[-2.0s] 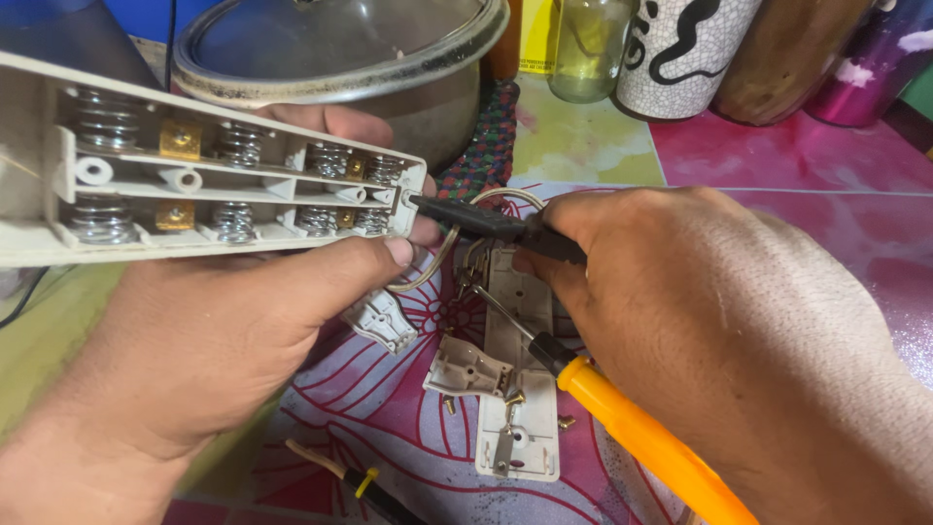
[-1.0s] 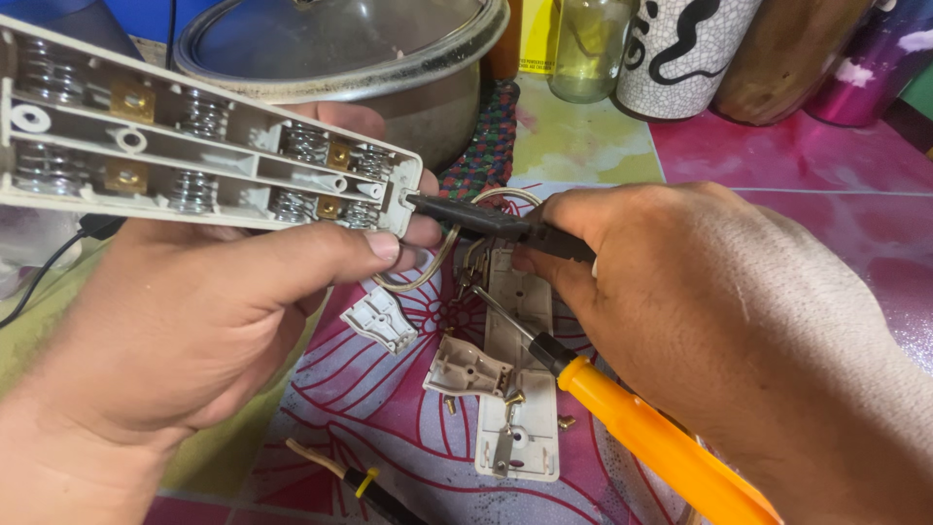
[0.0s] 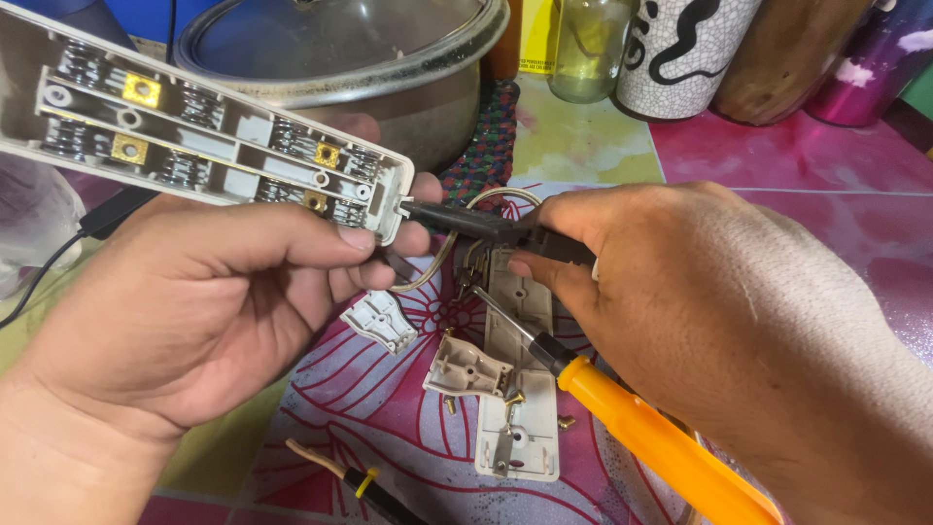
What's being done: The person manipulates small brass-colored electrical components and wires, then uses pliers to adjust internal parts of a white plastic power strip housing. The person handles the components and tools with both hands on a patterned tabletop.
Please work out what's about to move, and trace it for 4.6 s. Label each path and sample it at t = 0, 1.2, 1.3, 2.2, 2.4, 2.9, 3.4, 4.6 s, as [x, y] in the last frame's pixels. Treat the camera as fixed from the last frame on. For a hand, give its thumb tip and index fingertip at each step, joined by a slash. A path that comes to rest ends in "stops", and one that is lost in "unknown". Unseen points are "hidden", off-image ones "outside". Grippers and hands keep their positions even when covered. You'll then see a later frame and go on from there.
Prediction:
white plastic power strip housing: [197, 141] [220, 145] [223, 147] [184, 129] [188, 134] [219, 176] [236, 198] [215, 163]
black needle-nose pliers: [510, 232] [505, 233] [505, 233] [518, 224] [520, 224] [524, 220] [523, 217] [509, 215]
left hand: [331, 233]/[383, 205] [303, 220]/[371, 201] [299, 222]/[369, 199] [325, 232]/[383, 148] [350, 235]/[375, 127] [383, 241]/[378, 136] [403, 239]/[407, 184] [389, 234]/[389, 162]
right hand: [534, 272]/[554, 282] [519, 271]/[534, 278] [519, 275]/[538, 288] [537, 275]/[547, 248] [569, 287]/[591, 270] [570, 270]/[595, 273] [577, 274]/[599, 265] [584, 289]/[600, 282]

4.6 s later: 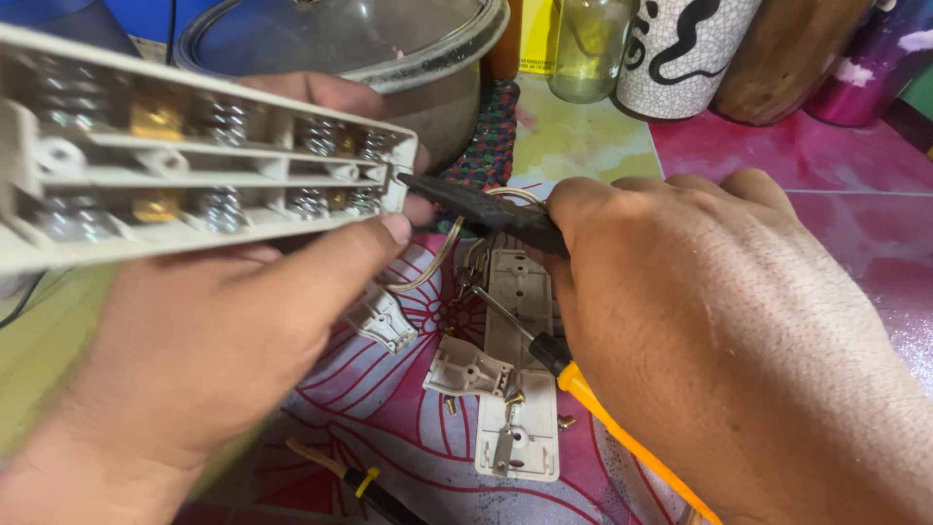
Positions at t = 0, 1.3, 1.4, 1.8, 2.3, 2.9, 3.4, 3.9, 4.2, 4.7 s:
white plastic power strip housing: [222, 166] [238, 179] [237, 179] [239, 176] [248, 179] [209, 147] [201, 138] [188, 129] [181, 123] [189, 126]
left hand: [392, 236]/[392, 165] [404, 256]/[385, 175] [404, 257]/[388, 186] [398, 242]/[368, 149] [398, 242]/[373, 138] [373, 232]/[374, 126] [365, 234]/[377, 128] [352, 232]/[371, 119] [330, 224]/[368, 132] [319, 218]/[377, 183]
right hand: [585, 292]/[600, 285] [576, 312]/[601, 293] [581, 324]/[597, 291] [580, 334]/[595, 295] [569, 356]/[592, 307] [570, 346]/[586, 301] [580, 355]/[589, 306] [552, 282]/[592, 297] [552, 279]/[591, 296] [521, 275]/[588, 289]

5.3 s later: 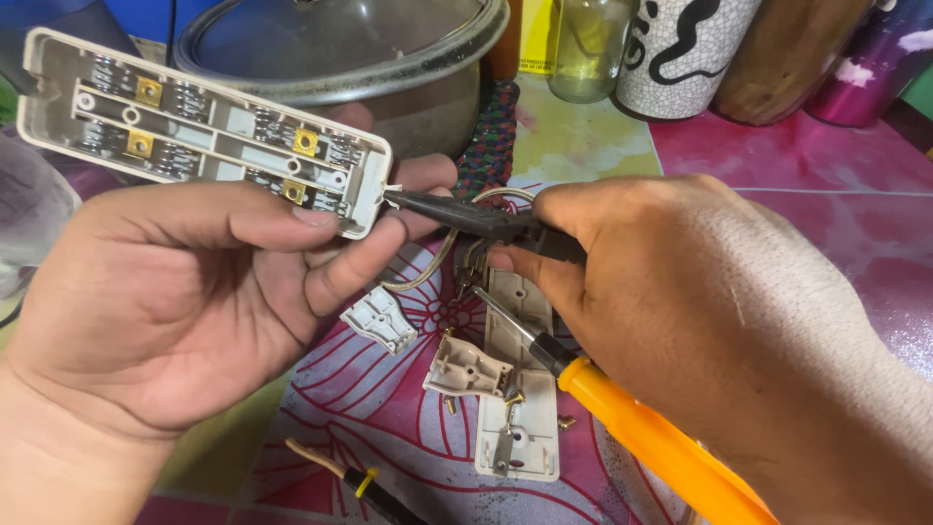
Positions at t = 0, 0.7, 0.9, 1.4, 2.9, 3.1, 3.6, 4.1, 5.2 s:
white plastic power strip housing: [207, 139] [180, 146] [194, 172] [233, 187] [244, 167] [256, 171] [237, 159] [206, 136] [160, 118]
black needle-nose pliers: [506, 226] [515, 214] [518, 213] [507, 214] [502, 222] [501, 222] [500, 219] stops
left hand: [292, 211]/[351, 205] [352, 213]/[357, 92] [377, 220]/[366, 123] [394, 221]/[395, 144] [384, 221]/[362, 117] [385, 220]/[364, 120] [385, 229]/[369, 130] [382, 208]/[364, 95] [327, 209]/[348, 80]
right hand: [512, 262]/[553, 270] [556, 255]/[579, 244] [565, 270]/[585, 257] [560, 284]/[590, 290] [537, 294]/[586, 320] [548, 303]/[579, 316] [585, 354]/[577, 323] [572, 293]/[587, 294] [526, 256]/[551, 251]

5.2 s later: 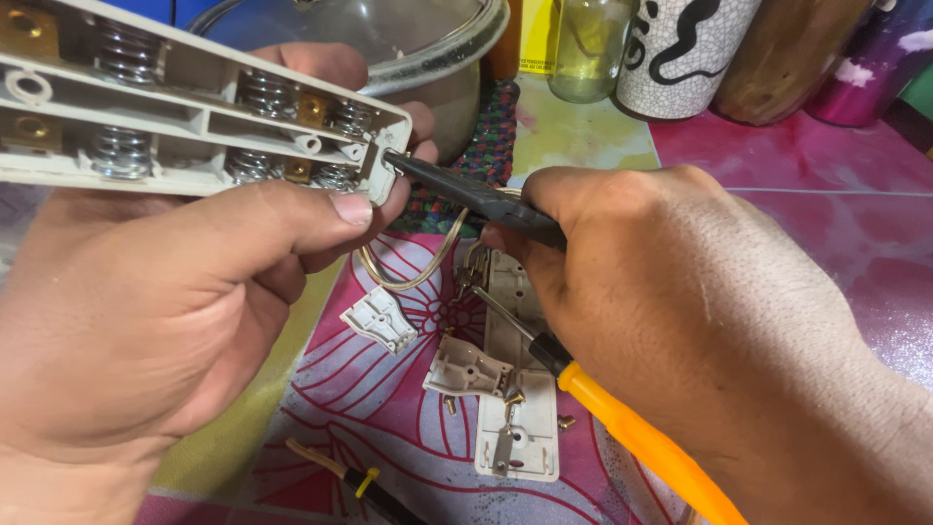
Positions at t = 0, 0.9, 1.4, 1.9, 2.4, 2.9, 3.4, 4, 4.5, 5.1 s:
white plastic power strip housing: [160, 114] [156, 118] [162, 106] [184, 100] [212, 105] [259, 121] [239, 100] [218, 115] [207, 162] [216, 154]
black needle-nose pliers: [500, 209] [502, 211] [500, 214] [504, 215] [509, 218] [503, 214] [511, 209] [525, 219] [536, 218] [536, 215]
left hand: [326, 204]/[347, 76] [307, 203]/[346, 79] [296, 164]/[374, 138] [287, 153]/[395, 146] [283, 151]/[397, 147] [280, 141]/[403, 134] [291, 146]/[397, 129] [315, 175]/[382, 143] [333, 202]/[335, 116] [335, 197]/[354, 154]
right hand: [525, 252]/[550, 247] [525, 248]/[568, 266] [511, 257]/[557, 249] [516, 251]/[566, 261] [514, 253]/[567, 255] [527, 245]/[566, 251] [559, 246]/[573, 241] [527, 262]/[595, 267] [532, 278]/[620, 300] [525, 273]/[614, 281]

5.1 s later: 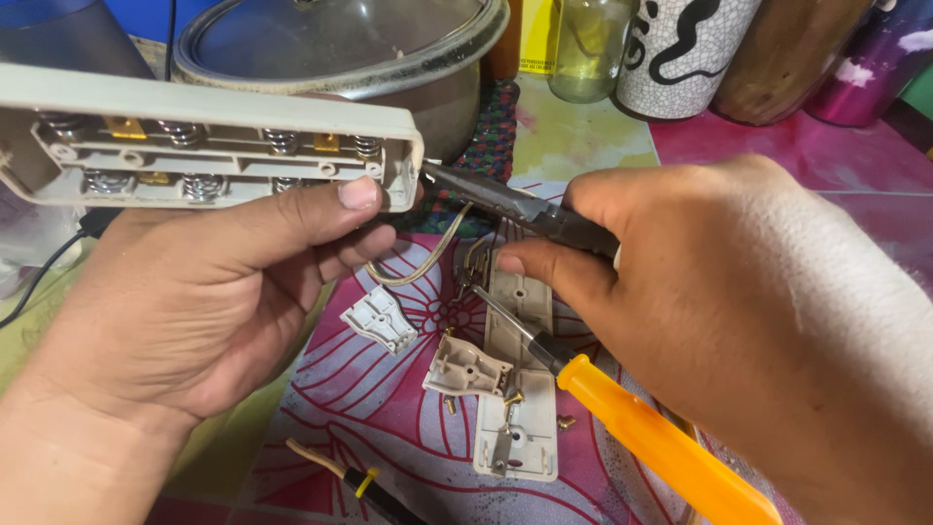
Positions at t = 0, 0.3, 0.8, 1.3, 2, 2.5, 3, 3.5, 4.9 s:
white plastic power strip housing: [216, 150] [212, 149] [198, 133] [203, 128] [269, 171] [239, 154] [243, 180] [242, 143] [293, 169]
black needle-nose pliers: [536, 214] [532, 211] [522, 212] [512, 214] [508, 219] [559, 206] [563, 200] [559, 210] [558, 209]
left hand: [335, 195]/[355, 152] [345, 193]/[351, 137] [255, 89]/[350, 102] [247, 89]/[328, 127] [261, 89]/[329, 138] [303, 144]/[337, 153] [327, 209]/[326, 126] [252, 124]/[323, 95] [350, 224]/[304, 157]
right hand: [526, 272]/[615, 281] [533, 257]/[618, 268] [529, 256]/[592, 262] [565, 274]/[586, 244] [573, 268]/[568, 223] [560, 253]/[638, 266] [558, 248]/[645, 266] [557, 258]/[658, 269] [584, 262]/[620, 246]

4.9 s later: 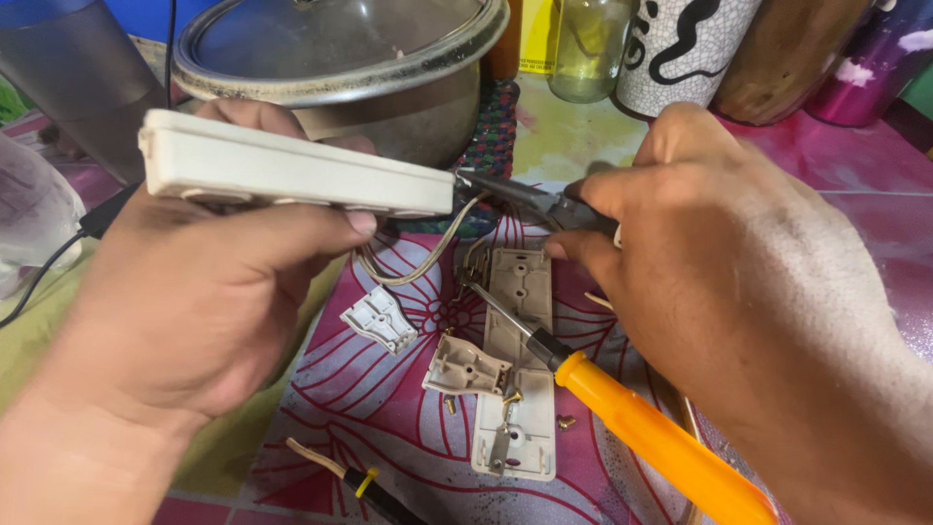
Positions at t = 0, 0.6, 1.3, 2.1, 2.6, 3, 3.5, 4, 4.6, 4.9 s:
white plastic power strip housing: [292, 169] [323, 199] [283, 176] [278, 147] [241, 179] [285, 166] [224, 151] [186, 141] [197, 154] [197, 158]
black needle-nose pliers: [557, 209] [534, 205] [532, 204] [566, 190] [542, 182] [518, 211] [528, 206] [521, 208] [504, 211] [495, 213]
left hand: [348, 224]/[302, 158] [390, 237]/[349, 186] [359, 222]/[299, 162] [318, 156]/[302, 88] [301, 116]/[344, 127] [376, 228]/[375, 178] [339, 168]/[335, 142] [279, 136]/[298, 120] [317, 157]/[318, 104] [321, 149]/[295, 105]
right hand: [583, 262]/[619, 245] [558, 260]/[589, 251] [564, 259]/[598, 255] [593, 255]/[637, 213] [550, 247]/[598, 232] [544, 271]/[582, 242] [573, 267]/[620, 264] [570, 272]/[626, 268] [567, 276]/[610, 274] [553, 279]/[600, 280]

